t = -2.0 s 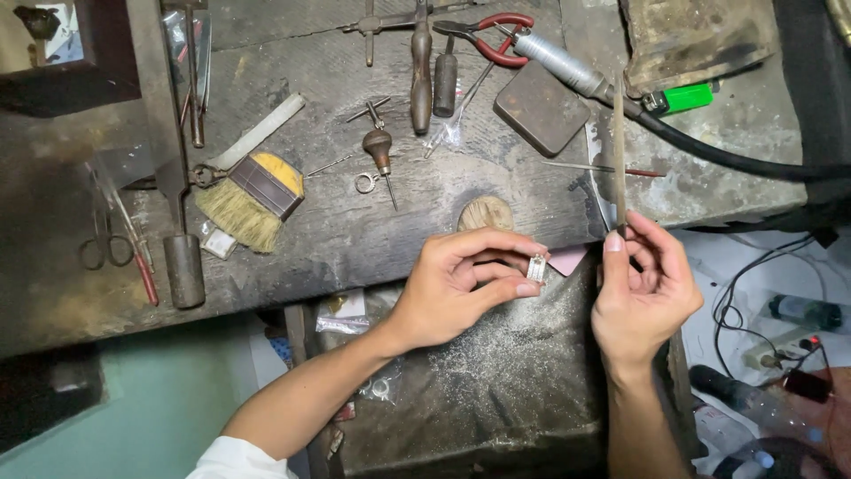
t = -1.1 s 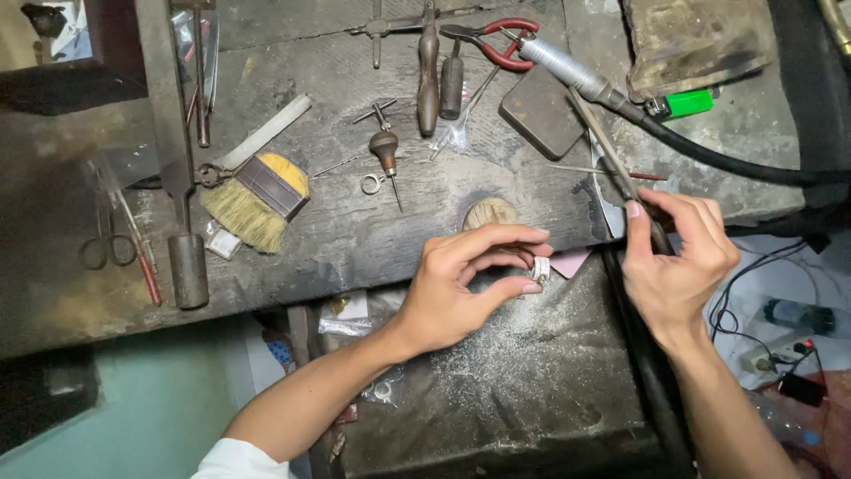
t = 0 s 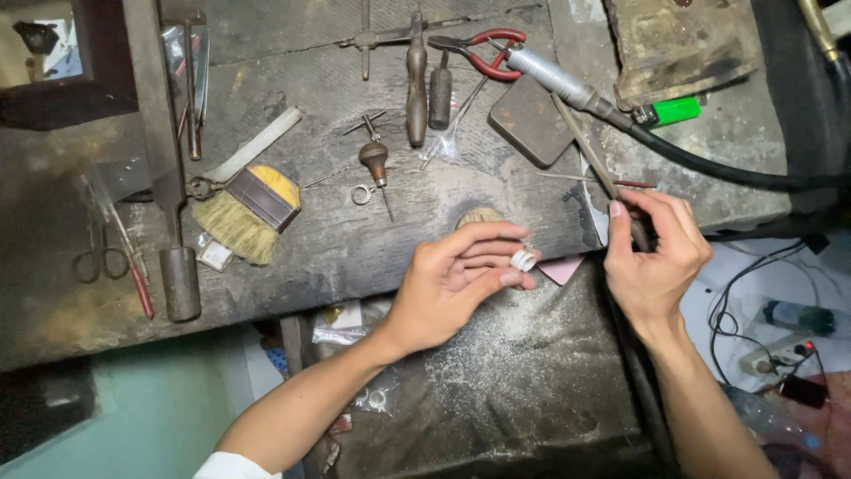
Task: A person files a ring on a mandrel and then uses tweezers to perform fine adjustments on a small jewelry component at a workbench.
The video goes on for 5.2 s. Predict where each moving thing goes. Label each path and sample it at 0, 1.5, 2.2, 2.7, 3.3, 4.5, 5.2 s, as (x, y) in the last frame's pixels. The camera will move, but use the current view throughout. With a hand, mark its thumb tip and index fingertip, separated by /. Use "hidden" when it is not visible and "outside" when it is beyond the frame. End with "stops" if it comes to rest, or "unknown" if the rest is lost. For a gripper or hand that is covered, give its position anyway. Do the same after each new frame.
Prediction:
silver ring: (524, 259) (460, 209) (476, 227) (488, 214) (494, 220) (503, 230) (503, 229)
short pointed tool with dark cylindrical handle: (440, 96) (440, 96) (440, 96) (440, 96) (447, 88) (560, 265) (554, 265)
left hand: (518, 280)/(524, 234) (462, 217)/(459, 213) (483, 244)/(479, 234) (486, 224)/(490, 204) (489, 224)/(495, 208) (511, 246)/(503, 244) (510, 245)/(500, 243)
right hand: (623, 202)/(625, 193) (540, 193)/(549, 165) (508, 121)/(506, 94) (429, 84)/(441, 43) (441, 113)/(455, 66) (533, 251)/(527, 247) (530, 245)/(523, 245)

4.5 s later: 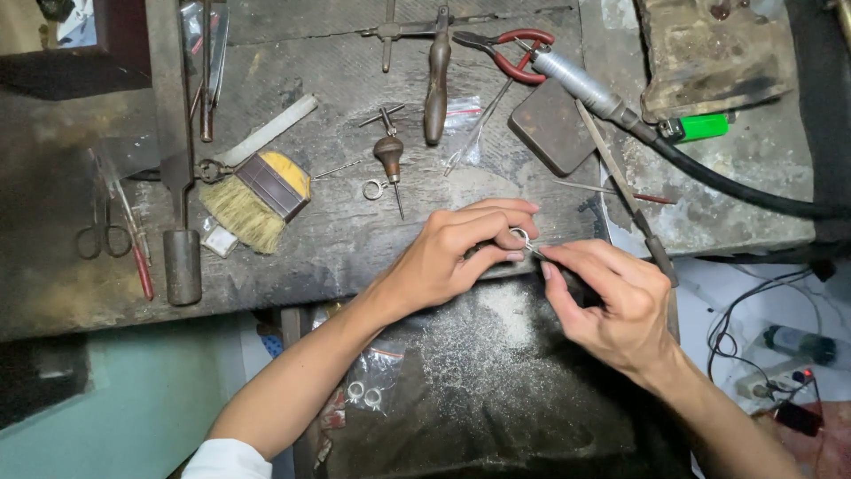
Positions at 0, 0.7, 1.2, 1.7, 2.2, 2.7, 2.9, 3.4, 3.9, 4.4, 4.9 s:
short pointed tool with dark cylindrical handle: (574, 278) (566, 278) (558, 280) (552, 282) (565, 281) (562, 280) (562, 278) (567, 272) (570, 276) (569, 277) (559, 275)
right hand: (548, 262)/(542, 257) (546, 255)/(538, 255) (545, 255)/(540, 252) (545, 257)/(541, 248) (542, 255)/(539, 257) (541, 257)/(538, 254) (541, 256)/(542, 256) (545, 260)/(540, 244) (544, 254)/(541, 251) (546, 248)/(542, 250) (540, 244)/(537, 246)

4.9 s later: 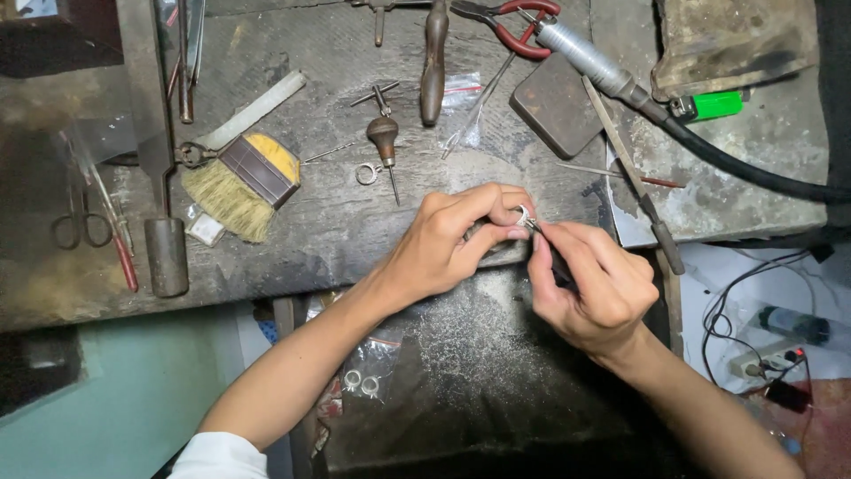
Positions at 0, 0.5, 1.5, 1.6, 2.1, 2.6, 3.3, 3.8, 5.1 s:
short pointed tool with dark cylindrical handle: (562, 265) (559, 265) (559, 264) (561, 264) (570, 267) (562, 268) (568, 255) (592, 256) (571, 241)
left hand: (520, 230)/(507, 232) (520, 227)/(503, 228) (520, 242)/(506, 238) (520, 240)/(505, 240) (522, 238)/(521, 238) (524, 236)/(519, 240) (517, 237)/(516, 239) (516, 213)/(525, 194) (514, 209)/(515, 213)
right hand: (541, 231)/(539, 234) (544, 233)/(540, 227) (533, 236)/(530, 241) (532, 235)/(529, 242) (545, 235)/(540, 240) (537, 239)/(536, 241) (538, 234)/(536, 238) (555, 237)/(553, 224) (541, 225)/(545, 218)

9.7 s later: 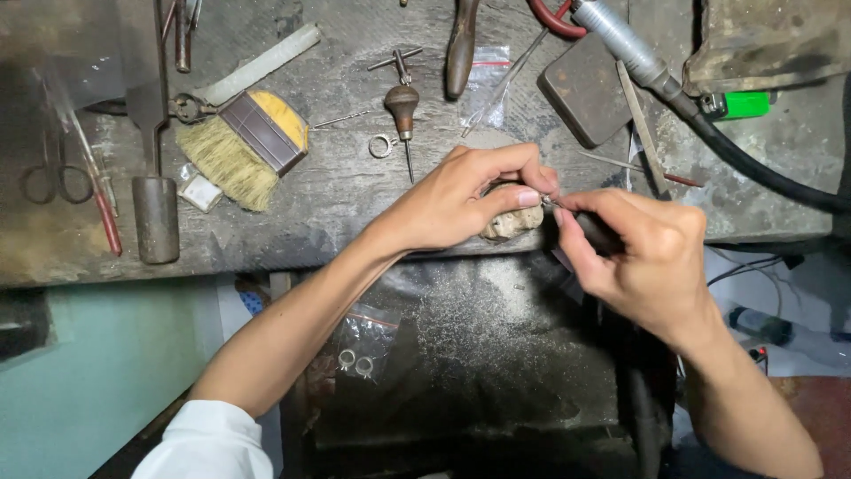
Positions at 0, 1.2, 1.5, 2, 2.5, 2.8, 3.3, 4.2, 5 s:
short pointed tool with dark cylindrical handle: (596, 232) (573, 244) (561, 248) (594, 232) (599, 226) (595, 227) (606, 243) (585, 227) (576, 242)
right hand: (564, 214)/(565, 205) (558, 220)/(558, 210) (550, 220)/(556, 208) (566, 214)/(567, 204) (562, 215)/(568, 207) (565, 208)/(577, 212) (574, 222)/(577, 214) (566, 216)/(585, 218) (561, 218)/(562, 208)

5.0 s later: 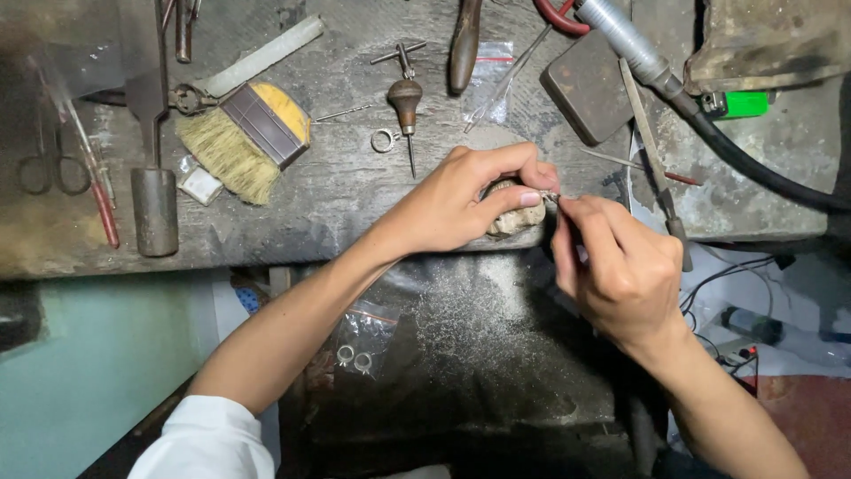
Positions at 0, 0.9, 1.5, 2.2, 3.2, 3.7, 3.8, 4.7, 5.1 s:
short pointed tool with dark cylindrical handle: (580, 239) (568, 243) (551, 245) (619, 250) (609, 246) (594, 249) (590, 250) (604, 237) (635, 228)
left hand: (540, 195)/(533, 197) (537, 195)/(530, 197) (542, 195)/(537, 195) (540, 190)/(553, 187) (549, 214)/(548, 205) (544, 210)/(541, 213) (543, 212)/(544, 212) (547, 213)/(545, 213) (548, 217)/(547, 212)
right hand: (565, 215)/(566, 205) (562, 216)/(561, 206) (551, 215)/(551, 208) (590, 229)/(603, 213) (579, 224)/(581, 212) (572, 221)/(570, 218) (571, 222)/(569, 219) (568, 212)/(568, 219) (599, 209)/(599, 204)

